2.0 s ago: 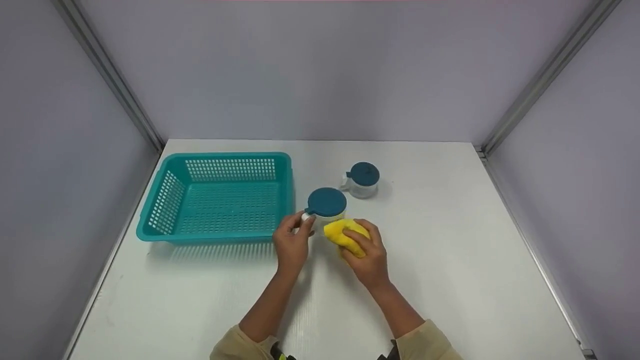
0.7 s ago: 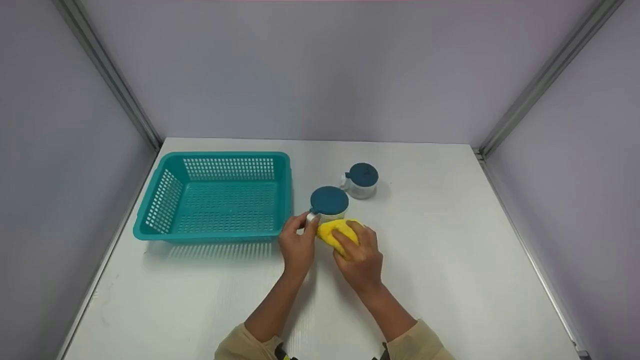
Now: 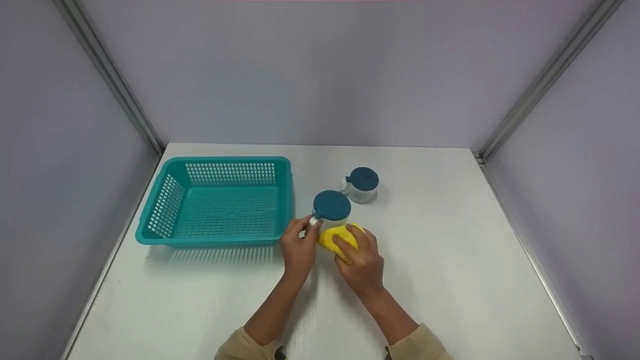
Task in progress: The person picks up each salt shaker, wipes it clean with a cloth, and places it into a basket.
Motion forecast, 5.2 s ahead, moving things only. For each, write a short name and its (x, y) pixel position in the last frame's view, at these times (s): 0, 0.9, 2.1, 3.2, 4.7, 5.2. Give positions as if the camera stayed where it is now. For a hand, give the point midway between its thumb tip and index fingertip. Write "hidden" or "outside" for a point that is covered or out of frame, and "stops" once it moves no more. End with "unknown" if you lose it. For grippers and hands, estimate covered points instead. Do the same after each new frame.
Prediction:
clear salt shaker with blue lid: (331, 210) (329, 211) (334, 213) (332, 212) (338, 227) (341, 228)
yellow cloth: (339, 239) (337, 243) (339, 242) (346, 243) (359, 216) (366, 212)
left hand: (316, 219) (313, 218) (316, 221) (313, 219) (322, 230) (323, 231)
right hand: (335, 242) (330, 247) (333, 248) (344, 245) (354, 215) (360, 209)

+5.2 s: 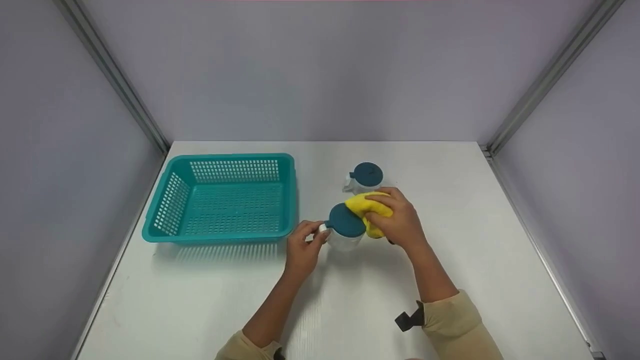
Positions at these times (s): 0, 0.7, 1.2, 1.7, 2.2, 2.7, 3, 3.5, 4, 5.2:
clear salt shaker with blue lid: (345, 225) (341, 219) (341, 226) (341, 220) (339, 223) (338, 224) (337, 217) (334, 209) stops
yellow cloth: (370, 209) (350, 219) (347, 210) (364, 206) (362, 215) (360, 222) (350, 231) (343, 237) (344, 240) (366, 231)
left hand: (326, 228) (326, 226) (327, 228) (320, 227) (321, 227) (320, 226) (319, 224) (314, 217) stops
right hand: (364, 205) (346, 220) (343, 206) (362, 203) (360, 219) (359, 224) (345, 238) (337, 245) (339, 246) (364, 225)

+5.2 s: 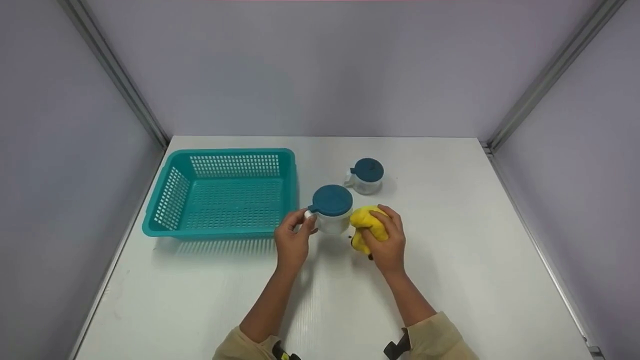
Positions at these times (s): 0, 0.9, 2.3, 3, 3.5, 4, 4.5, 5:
clear salt shaker with blue lid: (332, 208) (332, 215) (335, 216) (334, 219) (334, 222) (332, 221) (331, 226) (330, 229)
yellow cloth: (367, 227) (364, 228) (361, 235) (357, 240) (360, 238) (358, 244) (358, 243) (357, 251)
right hand: (364, 221) (362, 230) (357, 239) (353, 250) (356, 248) (354, 254) (353, 252) (353, 262)

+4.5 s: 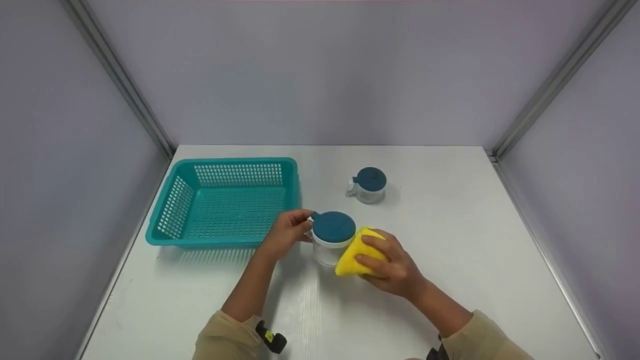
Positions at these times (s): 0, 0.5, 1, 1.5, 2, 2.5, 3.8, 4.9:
clear salt shaker with blue lid: (332, 236) (331, 239) (331, 243) (334, 245) (335, 245) (339, 241) (342, 242) (345, 243)
yellow cloth: (359, 253) (358, 262) (363, 261) (373, 243) (372, 240) (378, 228) (372, 221) (368, 217)
right hand: (354, 263) (354, 273) (358, 273) (368, 253) (364, 246) (372, 231) (367, 224) (361, 222)

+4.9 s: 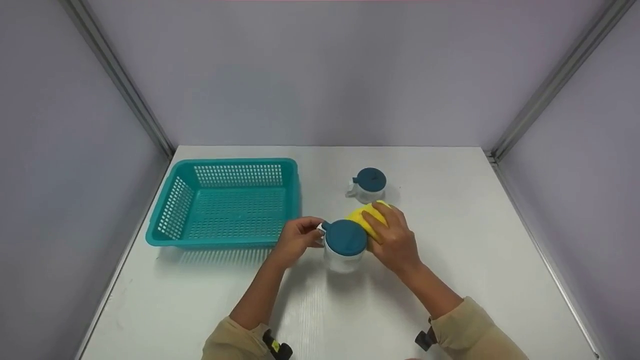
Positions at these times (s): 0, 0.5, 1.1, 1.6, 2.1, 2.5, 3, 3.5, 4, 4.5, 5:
clear salt shaker with blue lid: (345, 244) (345, 245) (345, 244) (344, 239) (342, 225) (342, 221) (342, 225) (339, 217) (337, 215) stops
yellow cloth: (368, 218) (364, 223) (368, 228) (374, 223) (378, 225) (374, 224) (372, 227) (366, 229) (360, 233) (350, 240) (349, 241)
right hand: (361, 222) (355, 229) (358, 232) (370, 219) (378, 211) (374, 212) (373, 215) (369, 218) (362, 224) (349, 233) (345, 238)

